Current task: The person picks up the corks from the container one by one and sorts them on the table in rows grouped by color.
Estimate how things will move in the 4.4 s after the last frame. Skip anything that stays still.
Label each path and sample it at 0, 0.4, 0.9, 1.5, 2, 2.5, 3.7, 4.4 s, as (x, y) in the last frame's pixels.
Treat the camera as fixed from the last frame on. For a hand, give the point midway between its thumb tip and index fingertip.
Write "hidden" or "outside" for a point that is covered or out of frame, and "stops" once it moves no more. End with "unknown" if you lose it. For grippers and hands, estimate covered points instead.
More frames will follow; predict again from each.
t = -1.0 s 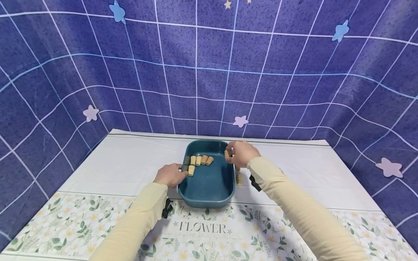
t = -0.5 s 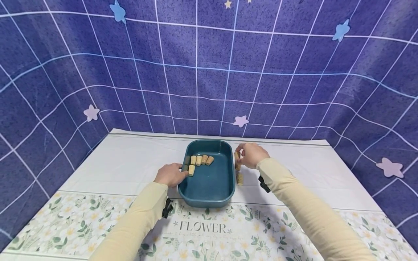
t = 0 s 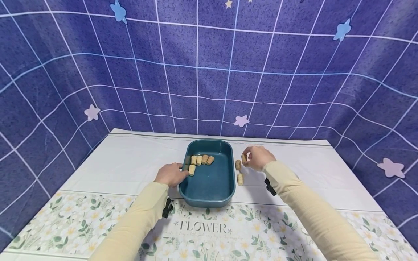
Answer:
right hand: (240, 159) (245, 162) (245, 165) (244, 166) (244, 167) (247, 163) (226, 151) (209, 152)

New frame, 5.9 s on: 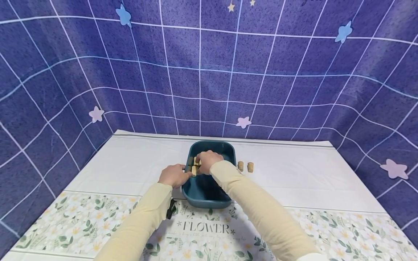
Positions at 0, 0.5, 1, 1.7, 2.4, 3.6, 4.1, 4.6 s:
light beige cork: (194, 171) (194, 171) (193, 171) (193, 171) (195, 169) (206, 160) (214, 161) (225, 160)
right hand: (192, 168) (190, 172) (190, 174) (190, 174) (190, 171) (200, 163) (207, 162) (219, 162)

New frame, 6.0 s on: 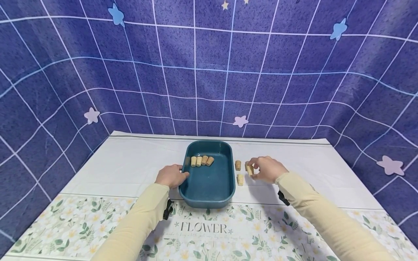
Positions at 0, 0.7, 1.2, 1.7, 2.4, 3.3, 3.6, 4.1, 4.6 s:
light beige cork: (250, 170) (251, 179) stops
right hand: (245, 172) (247, 180) (247, 181) (247, 181) (248, 167) (229, 153) (222, 152) (211, 150) (205, 150)

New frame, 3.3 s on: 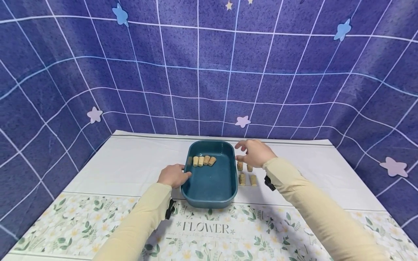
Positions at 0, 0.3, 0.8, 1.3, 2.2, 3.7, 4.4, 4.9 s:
right hand: (231, 153) (224, 152) (213, 150) (208, 149) (206, 161) (205, 165) (208, 158) (210, 157)

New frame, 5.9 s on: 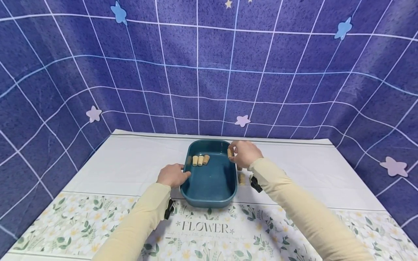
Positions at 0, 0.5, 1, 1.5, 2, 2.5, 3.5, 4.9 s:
brown cork: (230, 153) (245, 155) (260, 157) (263, 164) (262, 167) stops
right hand: (226, 156) (241, 155) (255, 159) (259, 165) (259, 167) (257, 167) (256, 163) (212, 147)

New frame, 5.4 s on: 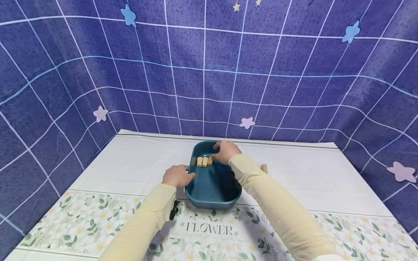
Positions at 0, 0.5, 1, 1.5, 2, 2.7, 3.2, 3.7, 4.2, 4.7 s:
brown cork: (210, 161) (210, 161) (209, 162) (209, 163) (211, 160) (213, 157) (221, 154) (232, 154) (246, 156) (260, 157)
right hand: (208, 152) (207, 155) (207, 161) (206, 162) (206, 162) (209, 160) (217, 159) (227, 157) (242, 156) (256, 158)

